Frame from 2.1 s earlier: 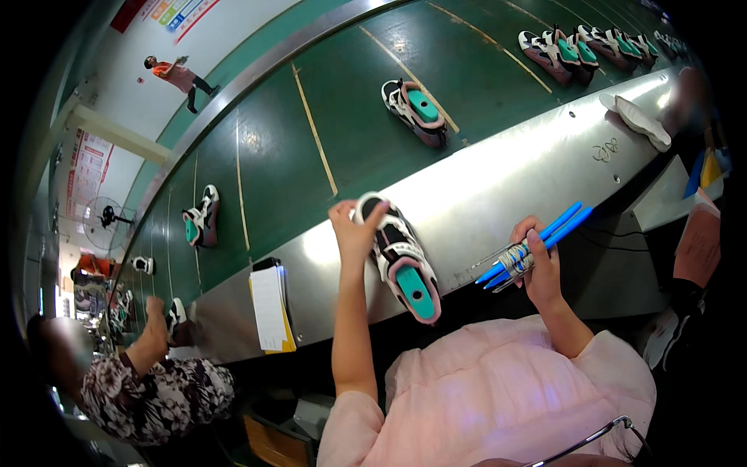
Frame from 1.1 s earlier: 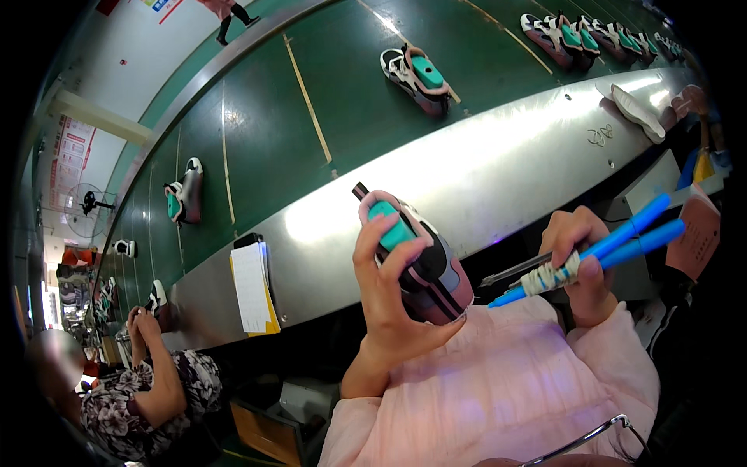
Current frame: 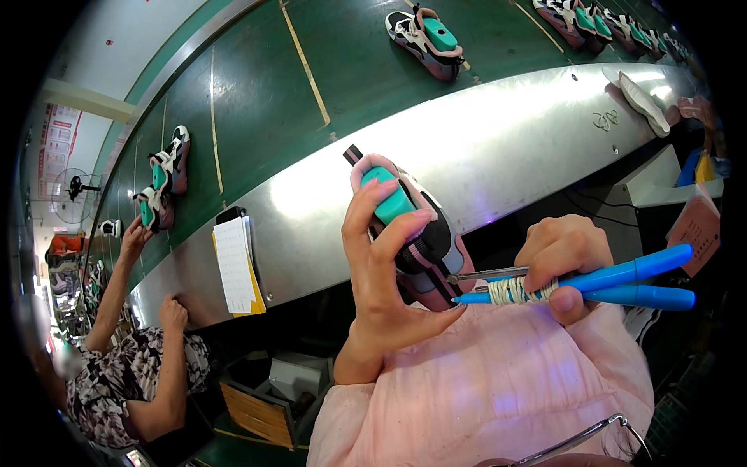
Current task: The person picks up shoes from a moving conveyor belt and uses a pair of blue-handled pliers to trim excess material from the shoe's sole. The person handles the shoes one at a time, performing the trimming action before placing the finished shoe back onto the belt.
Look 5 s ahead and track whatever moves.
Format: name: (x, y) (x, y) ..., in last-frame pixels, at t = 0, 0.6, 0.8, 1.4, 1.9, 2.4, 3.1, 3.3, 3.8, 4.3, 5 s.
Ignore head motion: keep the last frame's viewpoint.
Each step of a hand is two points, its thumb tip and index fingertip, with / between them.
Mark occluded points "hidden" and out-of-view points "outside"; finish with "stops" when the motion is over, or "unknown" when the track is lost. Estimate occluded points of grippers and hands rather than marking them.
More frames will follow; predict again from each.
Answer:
bundle of blue pens and metal dividers: (566, 287) (560, 302) (545, 328) (602, 255) (542, 175) (521, 157) (527, 158) (527, 158) (530, 165) (521, 162) (517, 159)
black, white and pink sneaker: (411, 231) (408, 233) (404, 235) (415, 238) (402, 200) (404, 43) stops
black, white and pink sneaker: (172, 161) (172, 161) (172, 161) (172, 161) (172, 161) (172, 161) (172, 161) (172, 161) (181, 151) (212, 152) (294, 221)
left hand: (470, 277)/(419, 214) (467, 284)/(417, 223) (458, 283)/(413, 225) (449, 279)/(433, 240) (435, 271)/(441, 266) (537, 308)/(570, 309) (293, 152)/(270, 135) (212, 170)/(196, 176) (202, 160)/(181, 179) (229, 165)/(216, 176) (365, 247)/(320, 225)
right hand: (551, 307)/(530, 284) (530, 339)/(514, 297) (508, 352)/(502, 313) (626, 268)/(598, 240) (549, 157)/(536, 168) (529, 140)/(520, 153) (531, 139)/(523, 151) (529, 139)/(522, 150) (535, 145)/(526, 156) (524, 143)/(518, 156) (525, 140)/(516, 147)

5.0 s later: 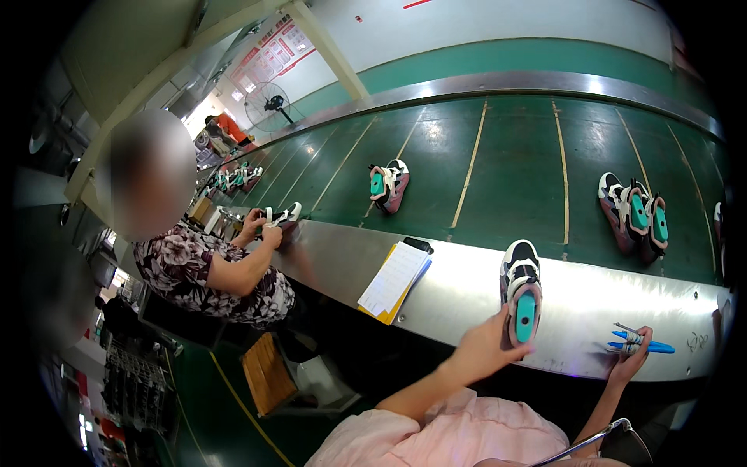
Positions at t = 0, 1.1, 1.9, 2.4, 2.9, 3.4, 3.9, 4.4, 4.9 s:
bundle of blue pens and metal dividers: (637, 343) (638, 356) (585, 388) (592, 379) (597, 394) (583, 376) (579, 372) (544, 428) (526, 424)
black, white and pink sneaker: (521, 292) (538, 356) (540, 356) (540, 354) (524, 315) (498, 333) (491, 332) (490, 349) (488, 348)
left hand: (526, 339)/(506, 304) (557, 348)/(556, 319) (564, 344)/(564, 314) (557, 345)/(564, 316) (551, 281)/(534, 263) (500, 291)/(485, 262) (484, 382)/(488, 392) (492, 389)/(492, 340) (492, 392)/(492, 343)
right hand: (650, 332)/(642, 334) (644, 347)/(644, 345) (562, 387)/(597, 385) (571, 369)/(608, 369) (593, 394)/(611, 383) (595, 363)/(581, 369) (593, 358)/(577, 366) (537, 438)/(535, 418) (513, 431)/(517, 414)

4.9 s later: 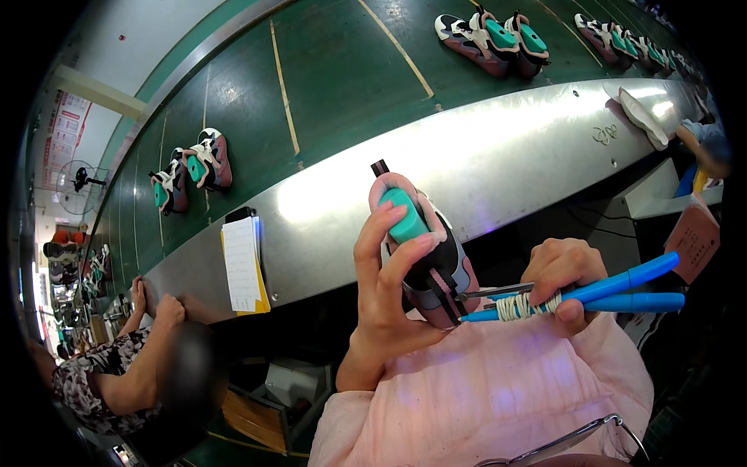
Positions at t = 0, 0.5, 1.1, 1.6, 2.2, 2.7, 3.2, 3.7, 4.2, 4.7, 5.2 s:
bundle of blue pens and metal dividers: (563, 299) (552, 307) (539, 317) (520, 357) (526, 208) (505, 187) (500, 187) (502, 185) (492, 190) (479, 189) (484, 190)
black, white and pink sneaker: (424, 249) (415, 254) (402, 257) (392, 257) (393, 240) (340, 85) (353, 79) stops
black, white and pink sneaker: (208, 160) (208, 160) (208, 160) (208, 160) (208, 160) (208, 160) (208, 160) (208, 160) (213, 151) (314, 202) (355, 209)
left hand: (469, 290)/(429, 238) (459, 293)/(422, 245) (452, 301)/(405, 250) (435, 300)/(401, 250) (423, 293)/(436, 305) (385, 140)/(363, 96) (460, 364)/(469, 394) (237, 137)/(182, 133) (226, 154)/(196, 146) (308, 237)/(281, 200) (322, 234)/(313, 215)
right hand: (562, 321)/(536, 295) (552, 334)/(527, 302) (530, 346)/(509, 314) (489, 379)/(492, 347) (534, 189)/(521, 202) (510, 167)/(499, 180) (504, 169)/(496, 185) (504, 167)/(498, 179) (494, 173)/(489, 182) (482, 176)/(472, 188) (484, 177)/(472, 189)

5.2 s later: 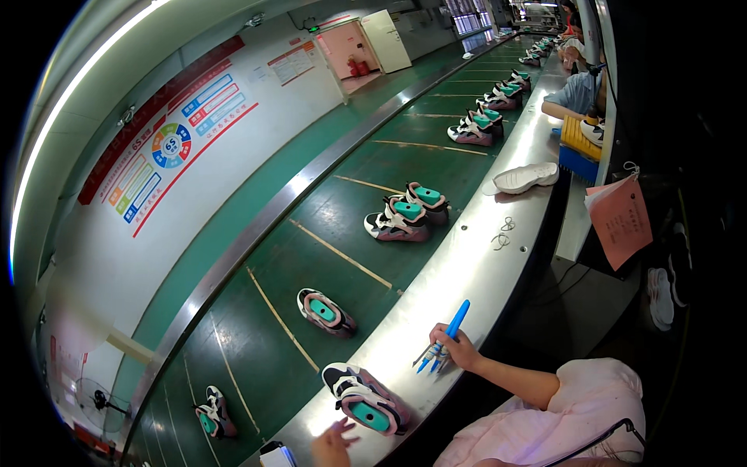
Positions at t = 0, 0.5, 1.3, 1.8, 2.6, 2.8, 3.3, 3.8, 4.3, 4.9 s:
bundle of blue pens and metal dividers: (442, 339) (440, 339) (439, 342) (430, 358) (402, 408) (398, 410) (387, 415) (386, 415) (441, 386) (429, 391)
black, white and pink sneaker: (365, 399) (362, 403) (393, 441) (385, 419) (375, 423) (372, 426) (370, 429) (372, 433) (360, 414) (370, 432)
left hand: (349, 424)/(339, 415) (334, 371)/(329, 372) (390, 425)/(361, 416) (378, 395)/(350, 387) (373, 397)/(345, 388) (371, 400)/(342, 391) (368, 404)/(339, 395) (370, 410)/(341, 403) (331, 384)/(315, 386) (428, 458)/outside
right hand: (436, 332)/(435, 343) (432, 332)/(431, 344) (434, 332)/(432, 344) (416, 371)/(429, 341) (385, 427)/(400, 401) (382, 428)/(396, 403) (370, 430)/(378, 407) (373, 427)/(377, 399) (432, 373)/(432, 378) (416, 384)/(420, 390)

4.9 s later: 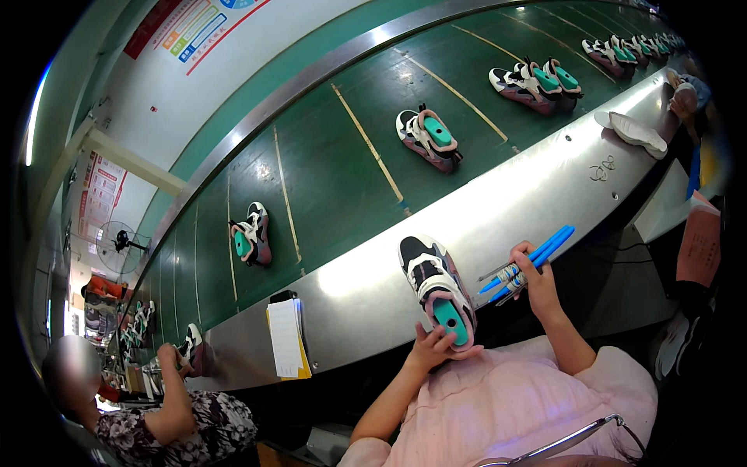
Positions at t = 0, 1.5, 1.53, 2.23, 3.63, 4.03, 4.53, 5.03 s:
bundle of blue pens and metal dividers: (525, 266) (516, 338) (513, 340) (564, 292) (549, 266) (515, 249) (509, 257) (505, 259)
black, white and pink sneaker: (437, 292) (425, 314) (424, 314) (435, 327) (472, 121) stops
black, white and pink sneaker: (250, 235) (250, 235) (250, 235) (250, 235) (248, 232) (256, 230) (328, 274) (357, 289)
left hand: (476, 343)/(482, 352) (459, 350)/(416, 300) (459, 350)/(415, 300) (457, 362)/(445, 339) (273, 242)/(238, 240) (271, 235)/(244, 234) (332, 308)/(308, 293) (346, 317)/(336, 302)
right hand: (518, 253)/(515, 262) (492, 359)/(492, 342) (486, 367)/(487, 345) (575, 289)/(557, 286) (559, 248)/(547, 255) (523, 231)/(513, 241) (514, 238)/(505, 249) (510, 240)/(502, 249)

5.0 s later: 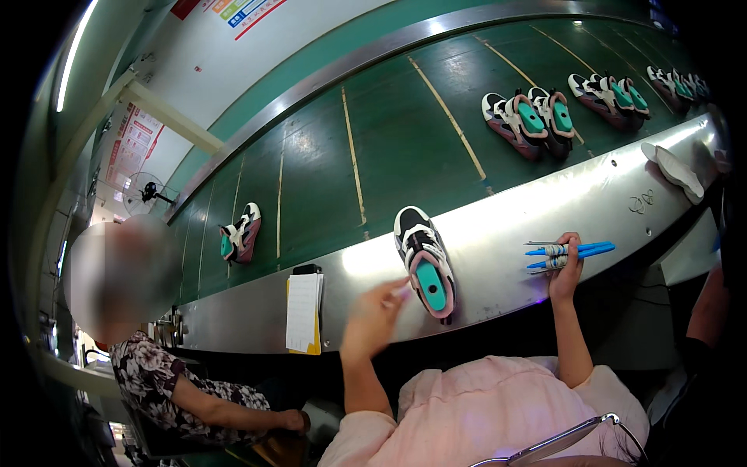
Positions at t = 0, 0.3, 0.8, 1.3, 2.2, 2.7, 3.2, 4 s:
bundle of blue pens and metal dividers: (566, 255) (558, 249) (571, 269) (516, 329) (496, 338) (495, 328) (532, 305) (523, 315)
black, white and pink sneaker: (425, 263) (420, 264) (454, 316) (451, 316) (438, 320) (445, 325) (403, 278) (413, 304)
left hand: (411, 289)/(399, 274) (413, 212)/(408, 218) (470, 296)/(446, 267) (465, 297)/(443, 270) (456, 302)/(433, 274) (456, 311)/(436, 285) (400, 232)/(379, 226) (436, 359)/(438, 370)
right hand: (573, 237)/(564, 245) (556, 236)/(554, 238) (553, 267)/(575, 253) (479, 335)/(524, 322) (461, 338)/(503, 332) (459, 334)/(493, 316) (535, 293)/(535, 286) (521, 303)/(512, 310)

